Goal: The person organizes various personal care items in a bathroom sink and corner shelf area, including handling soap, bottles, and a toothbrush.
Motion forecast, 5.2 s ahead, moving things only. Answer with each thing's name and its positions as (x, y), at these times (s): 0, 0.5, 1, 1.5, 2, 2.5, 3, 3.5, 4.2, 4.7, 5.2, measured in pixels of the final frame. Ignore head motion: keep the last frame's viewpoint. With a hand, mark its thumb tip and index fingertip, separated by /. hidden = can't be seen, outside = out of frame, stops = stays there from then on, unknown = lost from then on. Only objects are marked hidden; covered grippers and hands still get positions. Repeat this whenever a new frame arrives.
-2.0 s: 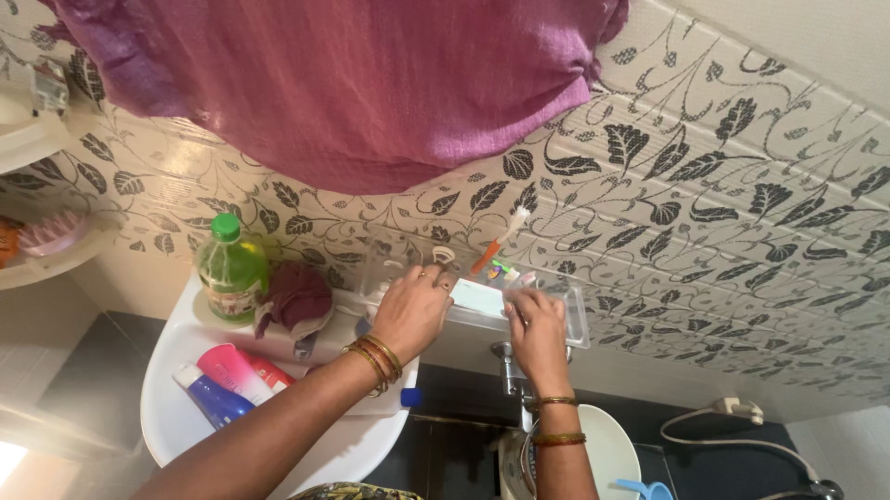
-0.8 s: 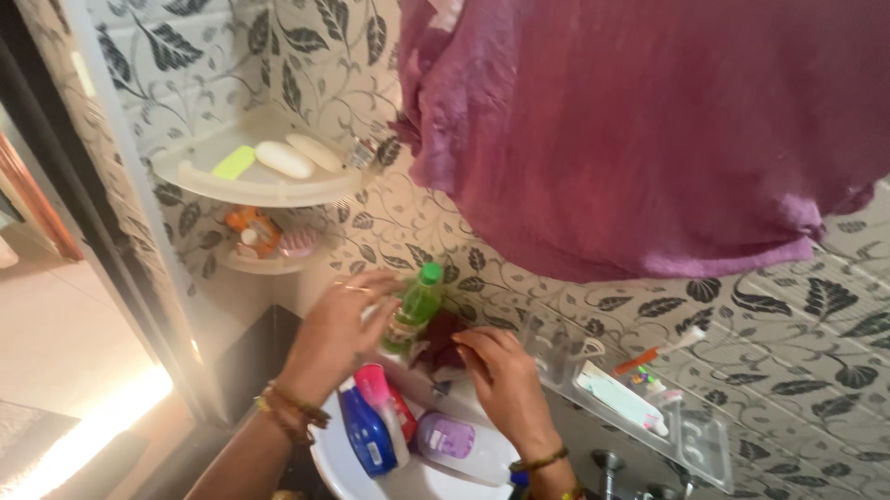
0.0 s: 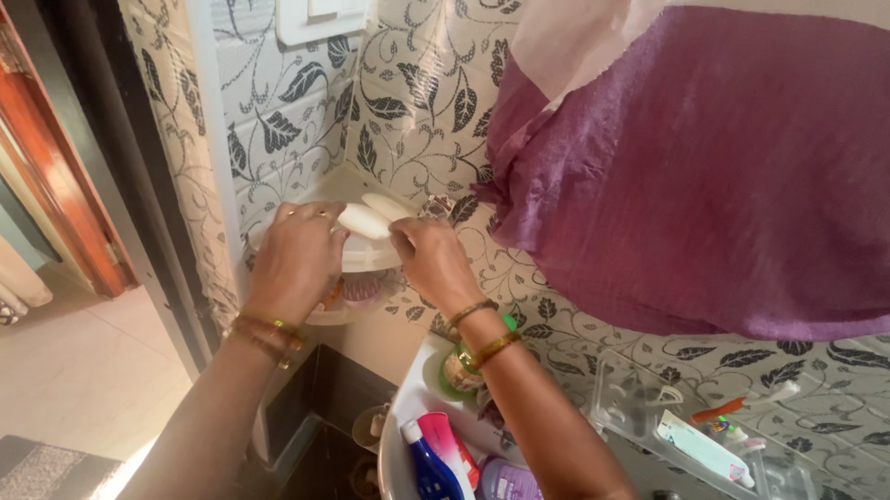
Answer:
white oval soap bar: (364, 221) (365, 221) (367, 209) (474, 282) (671, 440) outside (789, 493) outside stops
left hand: (343, 232)/(341, 207) (354, 238)/(358, 192) (361, 212)/(365, 183) (455, 277)/(454, 247) (638, 438)/(643, 401) outside outside outside (429, 403)/(442, 378) (299, 259)/(301, 238) (332, 238)/(313, 234)
right hand: (397, 237)/(395, 230) (385, 237)/(390, 218) (388, 230)/(391, 211) (492, 307)/(489, 281) (677, 470)/(682, 436) outside outside outside (710, 447)/(709, 436) (424, 315)/(420, 300) (378, 219)/(378, 195)

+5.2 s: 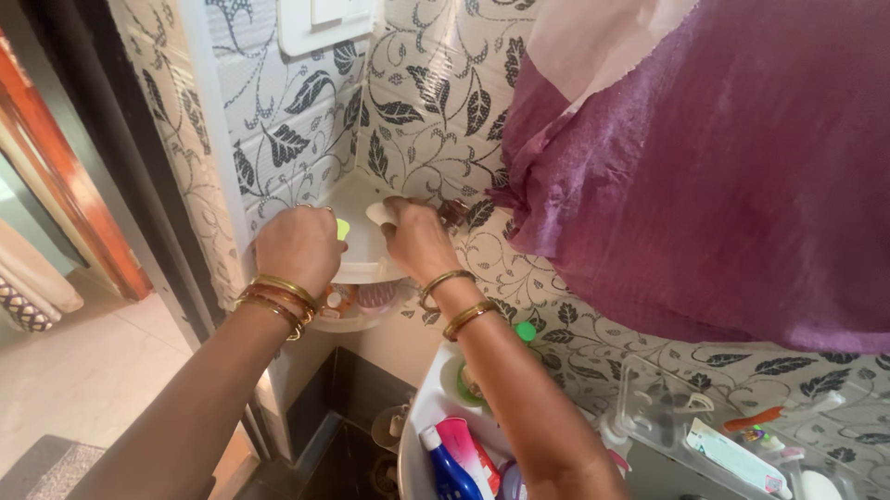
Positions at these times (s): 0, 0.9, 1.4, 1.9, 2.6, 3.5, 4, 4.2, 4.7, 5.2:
white oval soap bar: (381, 214) (384, 214) (333, 232) (312, 280) (538, 388) (643, 399) stops
thin yellow-green soap piece: (341, 229) (354, 230) (363, 231) (344, 249) (629, 378) hidden hidden hidden hidden hidden
left hand: (342, 246)/(323, 241) (356, 228)/(350, 224) (359, 237)/(323, 186) (340, 285)/(294, 226) (555, 402)/(542, 344) (643, 397)/(644, 351) (636, 402)/(652, 369) (630, 401)/(639, 383) (638, 413)/(639, 384) (623, 403)/(647, 368)
right hand: (387, 224)/(387, 200) (380, 231)/(386, 203) (358, 199)/(337, 204) (360, 246)/(345, 231) (608, 380)/(613, 370) (670, 414)/(666, 398) (648, 415)/(661, 388) (648, 410)/(659, 388) (653, 406)/(657, 386) (651, 405)/(663, 380)

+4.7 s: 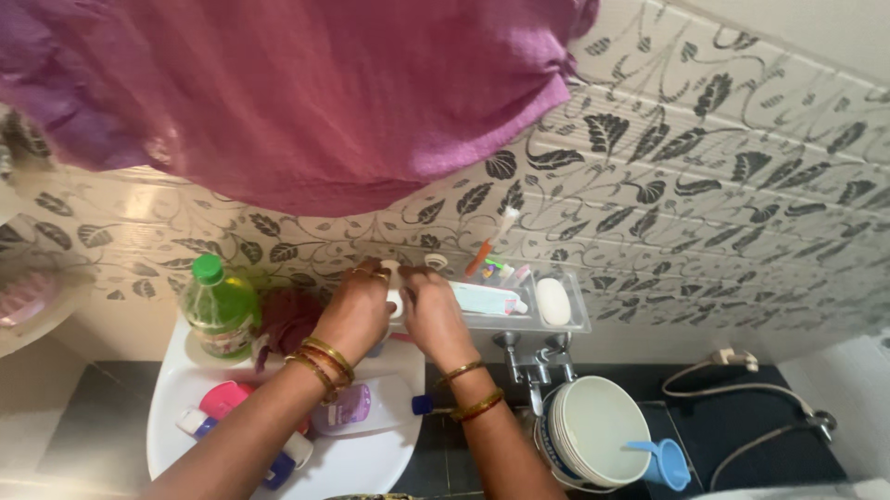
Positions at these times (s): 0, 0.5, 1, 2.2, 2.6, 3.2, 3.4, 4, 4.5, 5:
white oval soap bar: (552, 301) (552, 301) (552, 301) (551, 297) (489, 304) (418, 301) (393, 300) stops
white oval soap bar: (394, 287) (393, 289) (390, 287) (430, 300) (370, 284) (372, 292) (433, 298) (562, 296) stops
left hand: (394, 306)/(387, 279) (376, 305)/(385, 261) (365, 293)/(369, 275) (427, 323)/(430, 299) (366, 305)/(371, 280) (369, 314)/(369, 290) (430, 322)/(436, 299) (550, 327)/(555, 298) (546, 381)/(556, 355) (375, 387)/(393, 370)
right hand: (404, 293)/(403, 272) (398, 294)/(401, 265) (395, 305)/(419, 276) (545, 298)/(562, 279) (504, 301)/(490, 275) (411, 288)/(415, 268) (462, 306)/(449, 291) (571, 302)/(574, 288) (564, 306)/(572, 290) (573, 301)/(573, 289)

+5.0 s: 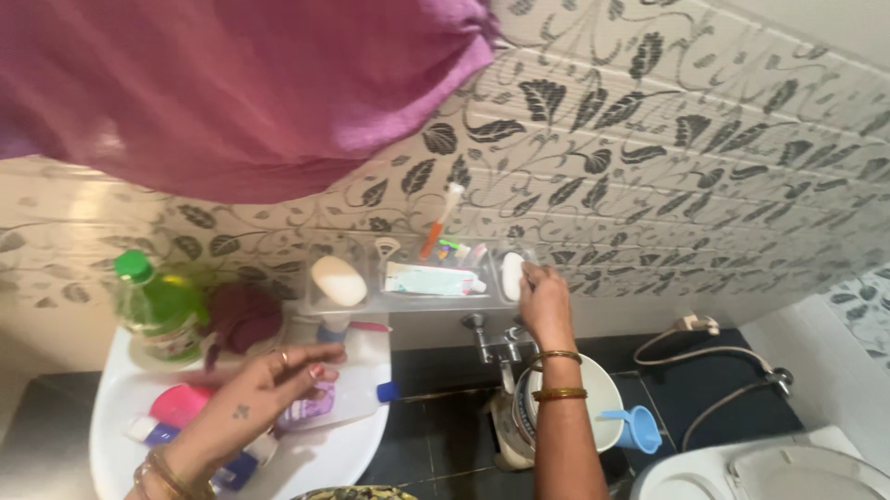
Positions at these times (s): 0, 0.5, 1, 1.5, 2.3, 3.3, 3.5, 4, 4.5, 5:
small foil sachet: hidden outside outside outside outside (326, 254) (350, 250) (352, 244) (350, 242) (332, 254)
left hand: (322, 376)/(343, 358) (341, 321)/(330, 284) (357, 314)/(355, 316) (264, 377)/(269, 344) outside (309, 264)/(317, 257) (334, 251)/(338, 248) (336, 258)/(334, 256) (332, 252)/(328, 262) (289, 325)/(287, 319)
right hand: (526, 277)/(526, 265) (395, 312)/(367, 281) (381, 327)/(358, 301) (310, 349)/(294, 322) outside (349, 255)/(349, 245) (373, 250)/(372, 237) (369, 243)/(372, 232) (372, 241)/(377, 232) (368, 308)/(368, 301)

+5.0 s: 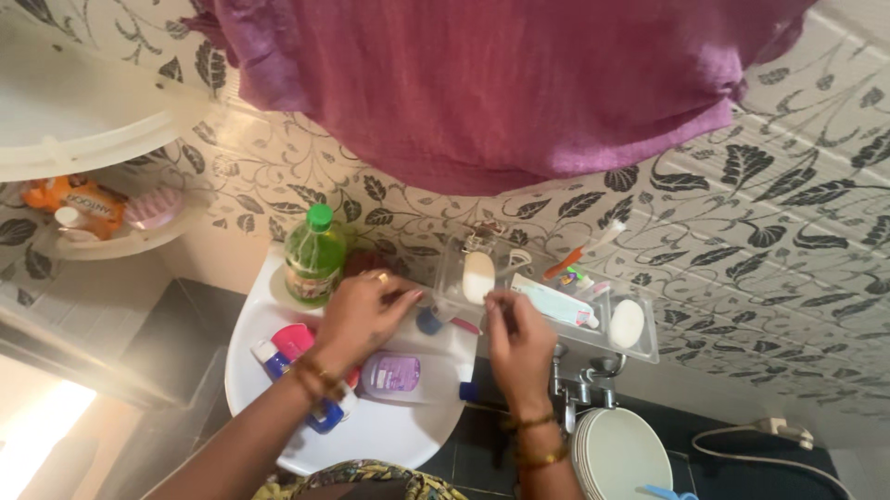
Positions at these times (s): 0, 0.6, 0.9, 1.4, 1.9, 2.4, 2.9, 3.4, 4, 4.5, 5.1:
white and blue bottle: (434, 315) (434, 315) (436, 307) (397, 379) (258, 362) (160, 375) (2, 178) outside outside stops
left hand: (417, 296)/(413, 290) (294, 368)/(295, 366) (263, 364)/(266, 365) (268, 407)/(282, 398) (265, 414)/(259, 332) (200, 403)/(174, 351) (66, 244)/(0, 160) (21, 135)/outside (22, 252)/outside (83, 290)/(76, 290) (120, 275)/(129, 256)
right hand: (491, 304)/(492, 297) (397, 373)/(399, 359) (437, 325)/(462, 311) (394, 380)/(414, 360) (277, 387)/(294, 354) (223, 379)/(230, 355) (74, 233)/(68, 182) (11, 125)/(19, 71) (55, 210)/(111, 156) (158, 242)/(157, 239) (172, 240)/(176, 232)

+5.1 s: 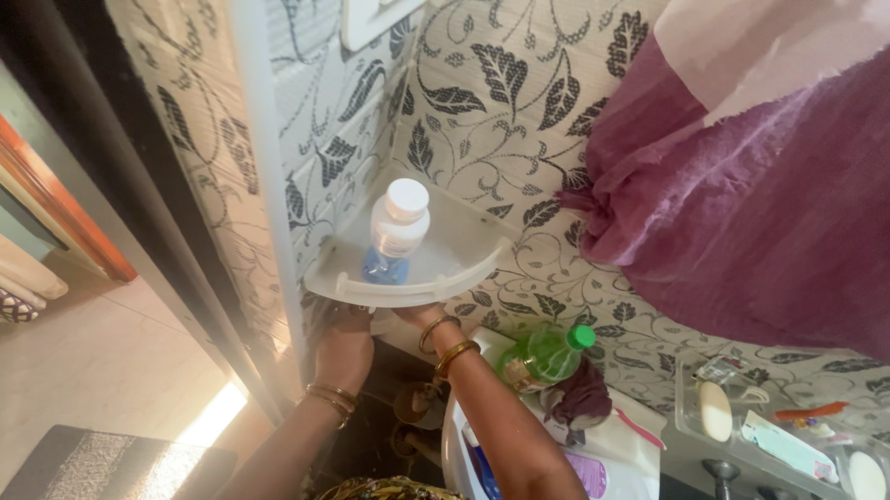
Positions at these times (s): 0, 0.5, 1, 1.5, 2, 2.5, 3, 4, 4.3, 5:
orange soap packet: hidden hidden (517, 390) (655, 449) (650, 430) (639, 430) (635, 425) (637, 449) stops
small white-capped bottle: hidden (372, 318) (487, 401) (621, 445) (626, 418) hidden hidden hidden hidden hidden
pink round scalp brush: (404, 280) (404, 280) (404, 280) (404, 280) (404, 280) (404, 280) (404, 280) (404, 280) (403, 304) (428, 349)
left hand: (361, 322)/(367, 305) (364, 322)/(360, 302) (485, 409)/(488, 387) (612, 447)/(613, 436) (602, 427)/(625, 398) (603, 435)/(614, 416) (580, 451)/(612, 416) (431, 379)/(434, 359) (384, 305)/(372, 295) (394, 349)/(389, 321)
right hand: (381, 286)/(382, 279) (390, 300)/(398, 280) (499, 407)/(516, 385) (626, 459)/(645, 455) (631, 423)/(641, 413) (626, 433)/(630, 414) (624, 438)/(641, 409) (465, 411)/(458, 385) (417, 302)/(423, 291) (438, 361)/(446, 338)

